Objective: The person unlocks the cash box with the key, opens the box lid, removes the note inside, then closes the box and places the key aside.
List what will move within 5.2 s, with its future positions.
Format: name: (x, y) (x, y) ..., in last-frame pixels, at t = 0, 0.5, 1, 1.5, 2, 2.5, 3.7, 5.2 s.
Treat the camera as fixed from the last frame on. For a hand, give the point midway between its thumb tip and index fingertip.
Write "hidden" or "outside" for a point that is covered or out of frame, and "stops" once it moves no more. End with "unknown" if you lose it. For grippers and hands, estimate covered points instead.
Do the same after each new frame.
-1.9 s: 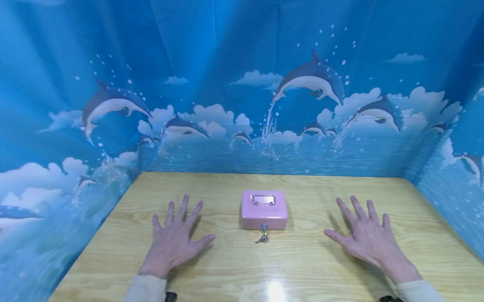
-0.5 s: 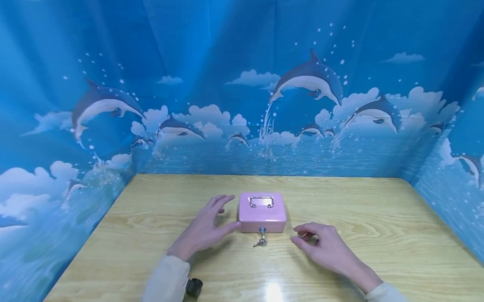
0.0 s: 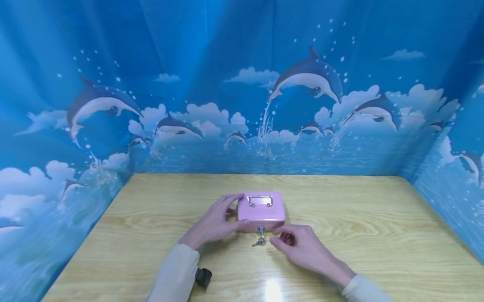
left hand: (246, 208) (246, 208) (246, 208) (247, 208) (250, 209) (249, 210) (246, 207) (241, 188)
right hand: (270, 239) (260, 237) (263, 238) (280, 225) (275, 212) (274, 213) (275, 209) (282, 190)

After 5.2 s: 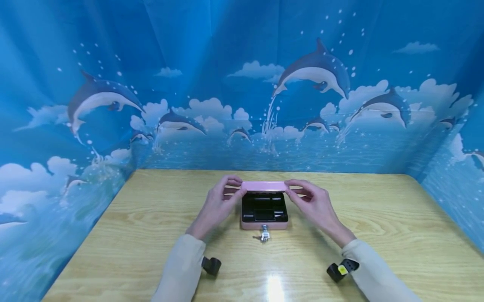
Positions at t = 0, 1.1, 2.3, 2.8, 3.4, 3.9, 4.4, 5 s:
left hand: (244, 185) (246, 180) (244, 185) (244, 205) stops
right hand: (286, 188) (283, 181) (286, 180) (278, 197) (264, 208) stops

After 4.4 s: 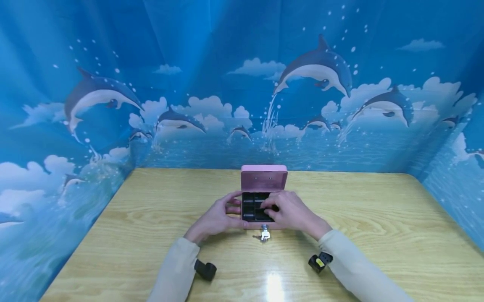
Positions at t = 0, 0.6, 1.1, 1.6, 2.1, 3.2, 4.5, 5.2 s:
black plastic coin tray: (262, 207) (262, 205) (273, 204) (285, 204) (298, 203) (319, 193) (324, 185) (326, 185)
right hand: (262, 212) (264, 210) (275, 208) (288, 207) (301, 207) (322, 197) (328, 187) (320, 186)

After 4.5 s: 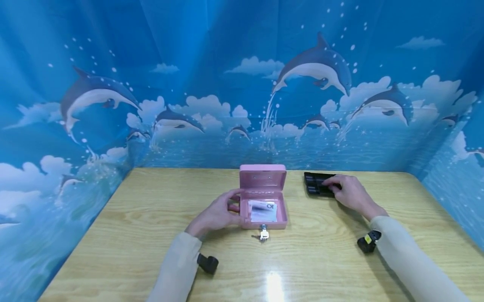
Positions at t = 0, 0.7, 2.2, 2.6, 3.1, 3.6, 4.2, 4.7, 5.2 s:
folded blue banknote: (263, 211) (263, 211) (263, 211) (261, 211) (261, 211) (264, 209) (265, 209) (270, 204) (277, 203)
right hand: (327, 186) (319, 186) (270, 204) (267, 206) (265, 206) (265, 206) (269, 205) (276, 197) (284, 196)

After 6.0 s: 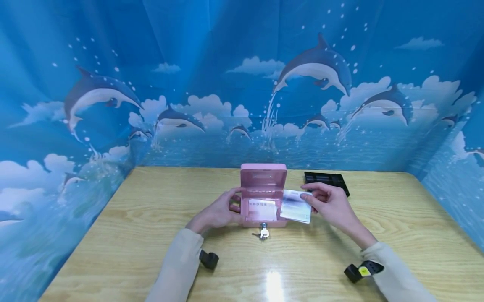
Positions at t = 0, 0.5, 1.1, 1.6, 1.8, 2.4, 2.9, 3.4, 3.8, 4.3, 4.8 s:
folded blue banknote: (296, 206) (311, 207) (308, 215) (306, 217) stops
right hand: (301, 193) (315, 196) (309, 204) (305, 208) (304, 209) (301, 203) (284, 203) (271, 206) (266, 205) (267, 204) (271, 207)

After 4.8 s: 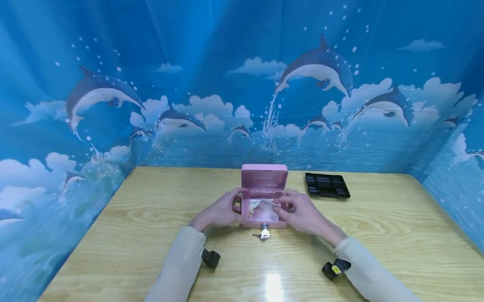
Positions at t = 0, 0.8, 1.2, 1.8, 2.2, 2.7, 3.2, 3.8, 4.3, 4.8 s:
folded pink banknote: (265, 211) (276, 204) (291, 198) (310, 203) (322, 205) (333, 209) (341, 216) (340, 218) stops
right hand: (272, 207) (282, 196) (298, 190) (317, 190) (327, 192) (335, 196) (341, 204) (337, 209) stops

